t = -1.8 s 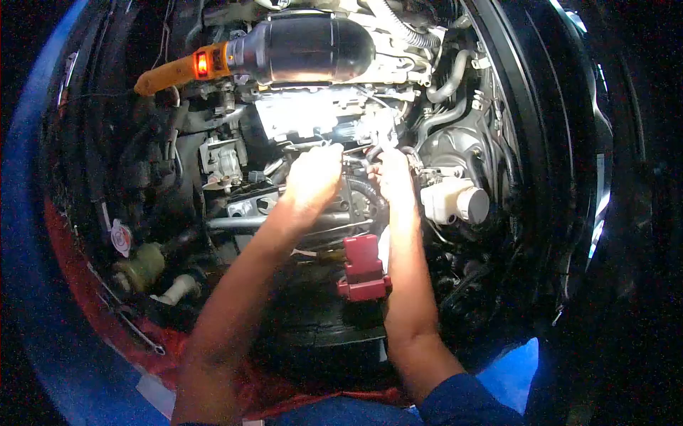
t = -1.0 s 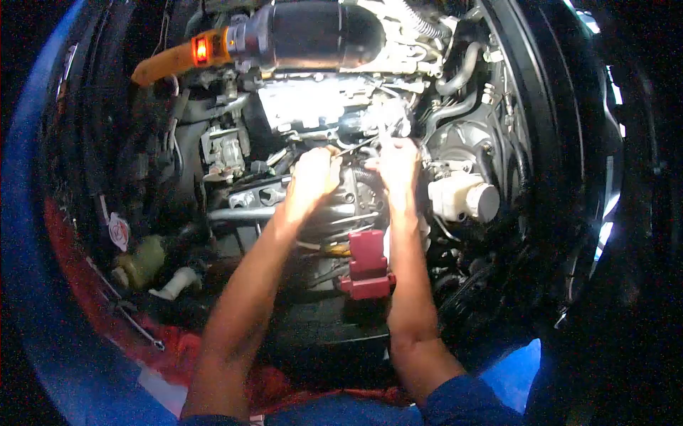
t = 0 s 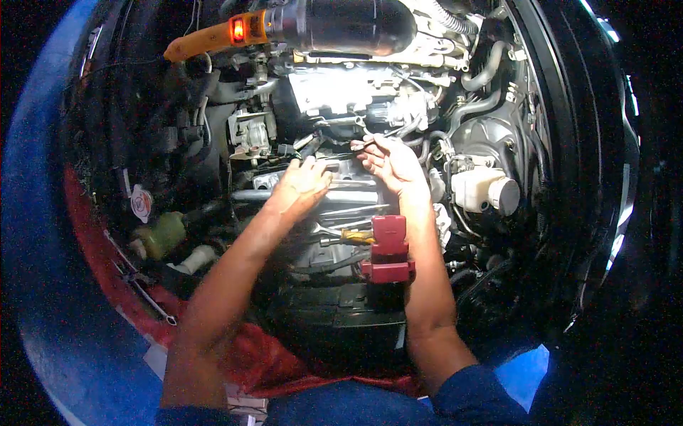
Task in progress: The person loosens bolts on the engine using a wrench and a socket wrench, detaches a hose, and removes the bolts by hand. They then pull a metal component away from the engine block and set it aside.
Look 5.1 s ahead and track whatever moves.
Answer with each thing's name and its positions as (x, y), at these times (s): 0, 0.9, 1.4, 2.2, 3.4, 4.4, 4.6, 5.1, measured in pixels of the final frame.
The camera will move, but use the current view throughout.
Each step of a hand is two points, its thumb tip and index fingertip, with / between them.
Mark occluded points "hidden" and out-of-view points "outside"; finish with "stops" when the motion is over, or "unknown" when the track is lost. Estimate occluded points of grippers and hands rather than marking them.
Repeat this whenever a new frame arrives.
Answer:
silver ring wrench: (323, 159) (326, 157) (331, 156) (356, 155) (323, 162) (357, 145) (329, 166) (335, 174)
small metal bolt: (362, 144) (365, 144) (363, 144) (382, 142) (365, 141) hidden hidden hidden
left hand: (318, 184)/(324, 177) (309, 163)/(301, 167) (316, 166)/(305, 169) (340, 165)/(320, 172) (301, 181)/(305, 174) (341, 154)/(337, 152) (309, 170)/(308, 174) (344, 149)/(338, 147)
right hand: (378, 135)/(366, 140) (378, 135)/(369, 139) (375, 134)/(362, 140) (388, 131)/(371, 141) (378, 132)/(371, 137) (422, 147)/(425, 155) (436, 157)/(426, 155) (424, 144)/(411, 134)

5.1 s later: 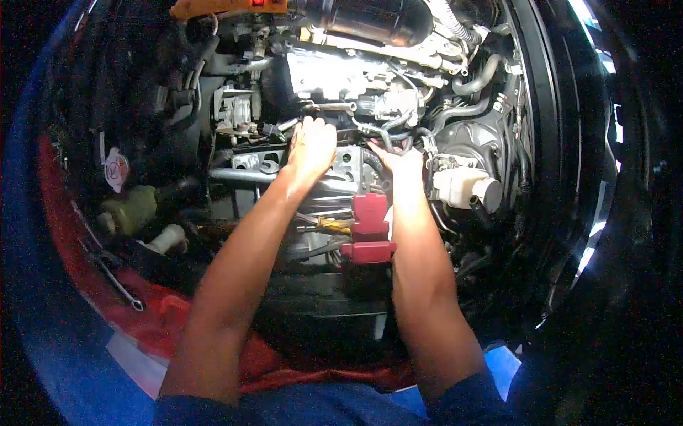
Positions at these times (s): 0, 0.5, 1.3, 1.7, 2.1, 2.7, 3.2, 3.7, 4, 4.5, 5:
silver ring wrench: (324, 158) (329, 166) (329, 166) (329, 166) (329, 166) (329, 166) (329, 166) (329, 166) (329, 166) (325, 163) (328, 129)
left hand: (332, 135)/(326, 133) (339, 129)/(336, 129) (332, 131)/(328, 130) (337, 127)/(336, 124) (336, 129)/(335, 127) (361, 131)/(355, 127) (336, 128)/(332, 122) (335, 117)/(338, 122) (316, 136)/(318, 130) (304, 171)/(310, 161) (302, 130)/(311, 125)
right hand: (408, 141)/(396, 130) (385, 128)/(374, 122) (371, 124)/(370, 111) (381, 118)/(367, 110) (376, 119)/(366, 109) (370, 132)/(371, 113) (374, 123)/(369, 111) (370, 120)/(358, 112) (367, 130)/(358, 117) (371, 123)/(358, 118) (370, 121)/(361, 116)

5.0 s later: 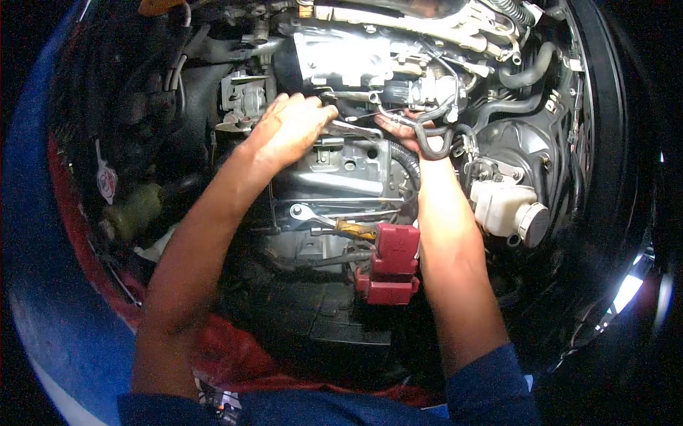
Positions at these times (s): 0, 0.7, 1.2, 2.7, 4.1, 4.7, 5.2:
silver ring wrench: (341, 125) (310, 112) (320, 110) (318, 111) (334, 121) (336, 123) (343, 123)
left hand: (314, 123)/(326, 117) (299, 105)/(303, 103) (308, 111)/(300, 109) (300, 123)/(290, 108) (329, 123)/(294, 122) (329, 118)/(298, 119) (337, 118)/(303, 116)
right hand: (403, 111)/(394, 104) (404, 109)/(392, 104) (406, 107)/(389, 102) (410, 108)/(393, 99) (401, 111)/(399, 99) (390, 120)/(393, 103) (406, 109)/(401, 92)

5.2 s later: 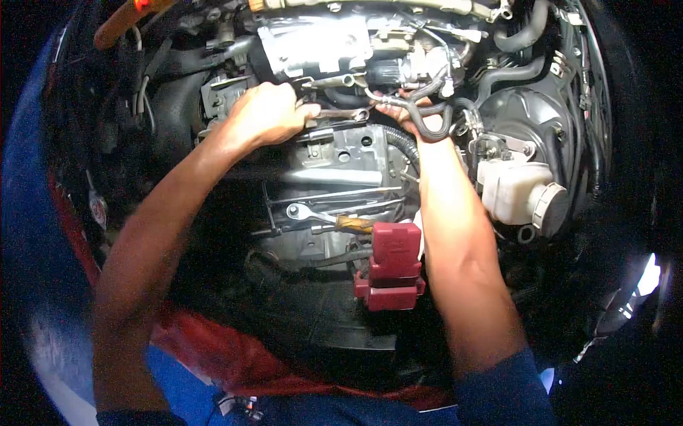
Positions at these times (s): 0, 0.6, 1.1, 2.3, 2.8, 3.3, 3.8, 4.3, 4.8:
silver ring wrench: (322, 113) (312, 104) (324, 108) (305, 106) (304, 156) hidden hidden hidden hidden
left hand: (316, 108)/(282, 112) (302, 104)/(270, 110) (318, 108)/(278, 119) (252, 106)/(269, 91) (297, 162)/(304, 150) (382, 137)/(375, 121) (395, 117)/(373, 115) (408, 128)/(391, 117) (418, 133)/(400, 120)
right hand: (397, 89)/(391, 72) (403, 83)/(386, 78) (403, 83)/(388, 76) (405, 83)/(395, 82) (422, 78)/(400, 78) (428, 75)/(407, 72) (433, 74)/(413, 69) stops

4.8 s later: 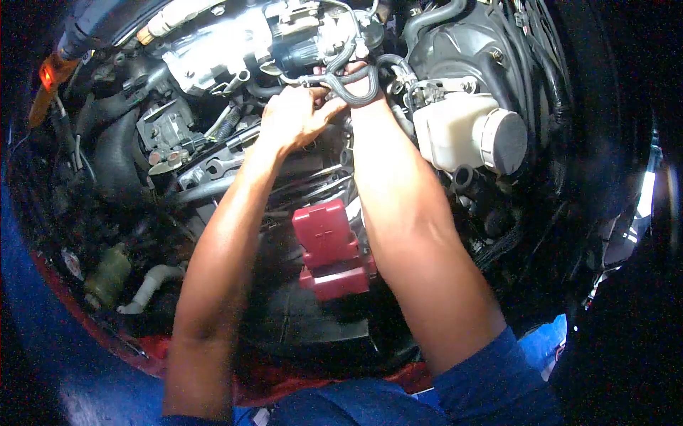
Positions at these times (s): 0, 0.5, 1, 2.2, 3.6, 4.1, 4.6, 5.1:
left hand: (342, 103)/(324, 96) (299, 111)/(302, 98) (263, 87)/(272, 76) (312, 64)/(309, 67) (314, 68)/(311, 69) (321, 65)/(315, 68) (320, 70)/(313, 58) (313, 74)/(310, 47)
right hand: (351, 39)/(332, 39) (352, 41)/(334, 41) (352, 38)/(334, 37) (353, 39)/(337, 39) (320, 46)/(330, 36) (314, 56)/(319, 46) (316, 62)/(322, 45) (320, 64)/(321, 49)

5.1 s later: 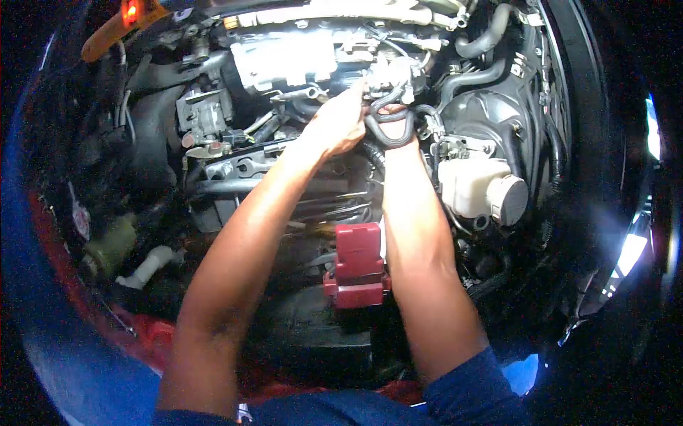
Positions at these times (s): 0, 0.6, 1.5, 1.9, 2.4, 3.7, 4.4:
silver ring wrench: (310, 167) (305, 166) (328, 109) (347, 113) (340, 110) (371, 111) (378, 115)
left hand: (364, 108)/(366, 82) (289, 166)/(295, 158) (314, 114)/(313, 113) (344, 126)/(339, 122) (329, 103)/(336, 99) (358, 113)/(364, 108) (361, 112)/(366, 85)
right hand: (365, 97)/(368, 83) (398, 85)/(382, 76) (376, 93)/(368, 79) (395, 89)/(376, 80) (397, 88)/(376, 76) (380, 87)/(371, 76) (371, 79)/(367, 70)

